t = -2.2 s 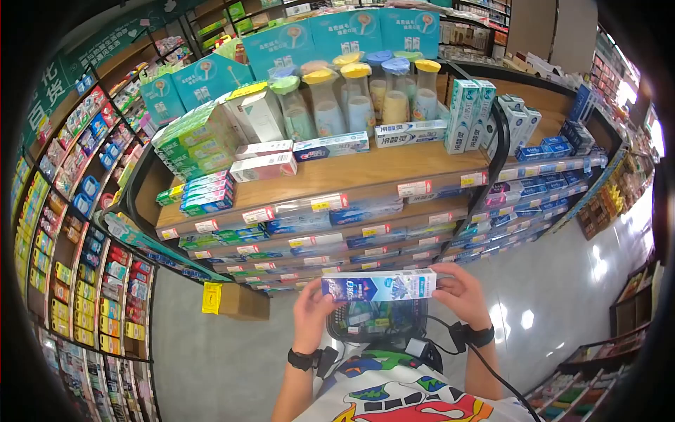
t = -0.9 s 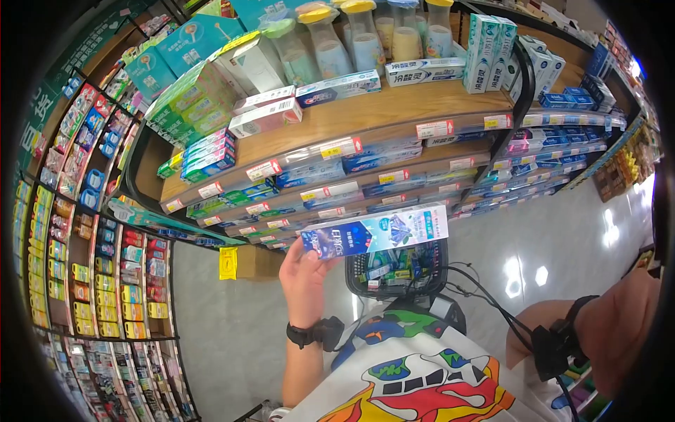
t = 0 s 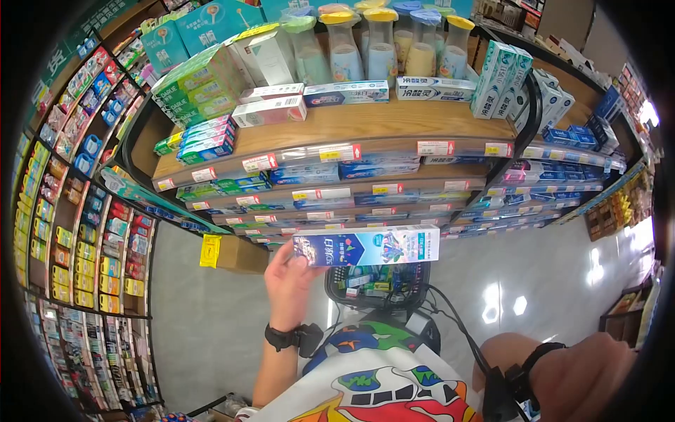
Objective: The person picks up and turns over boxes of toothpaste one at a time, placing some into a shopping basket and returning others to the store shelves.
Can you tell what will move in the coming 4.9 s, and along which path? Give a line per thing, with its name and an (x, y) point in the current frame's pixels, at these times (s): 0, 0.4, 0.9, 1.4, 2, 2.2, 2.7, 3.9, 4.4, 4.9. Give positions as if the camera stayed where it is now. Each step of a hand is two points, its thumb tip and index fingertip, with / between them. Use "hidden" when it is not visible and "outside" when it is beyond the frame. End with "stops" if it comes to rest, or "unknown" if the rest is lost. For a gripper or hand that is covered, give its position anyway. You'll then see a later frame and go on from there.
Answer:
navy and white Crest toothpaste box: (366, 247) (377, 253) (375, 253) (373, 264) (342, 127) (348, 118) (350, 107) hidden hidden (349, 108)
blue and white Lengsuanling toothpaste box: hidden hidden hidden hidden hidden hidden hidden (396, 268) (391, 271) (413, 272)
left hand: (302, 259)/(303, 238) (313, 270)/(309, 239) (311, 277)/(302, 244) (315, 308)/(292, 282) (287, 148)/(282, 126) (309, 126)/(298, 114) (322, 112)/(307, 95) (393, 284)/(394, 284) (377, 276)/(373, 275) (366, 266)/(367, 261)

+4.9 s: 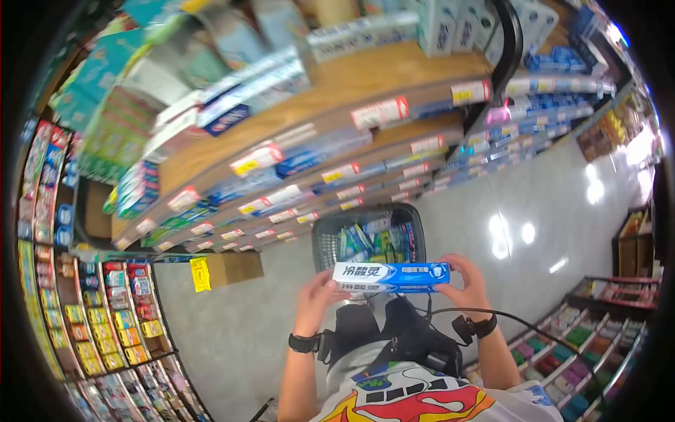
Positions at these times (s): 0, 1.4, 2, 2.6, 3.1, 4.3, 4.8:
blue and white Lengsuanling toothpaste box: (391, 276) (205, 286) (215, 286) (244, 307) (343, 365) (403, 368) (453, 248)
left hand: (332, 281)/(336, 270) (178, 293)/(187, 279) (186, 295)/(195, 286) (204, 307)/(210, 302) (287, 369)/(290, 366) (321, 372)/(321, 345) (383, 261)/(384, 237)
right hand: (436, 286)/(443, 258) (231, 290)/(231, 269) (243, 289)/(248, 268) (288, 321)/(292, 299) (399, 366)/(397, 348) (473, 379)/(486, 348) (506, 261)/(512, 238)

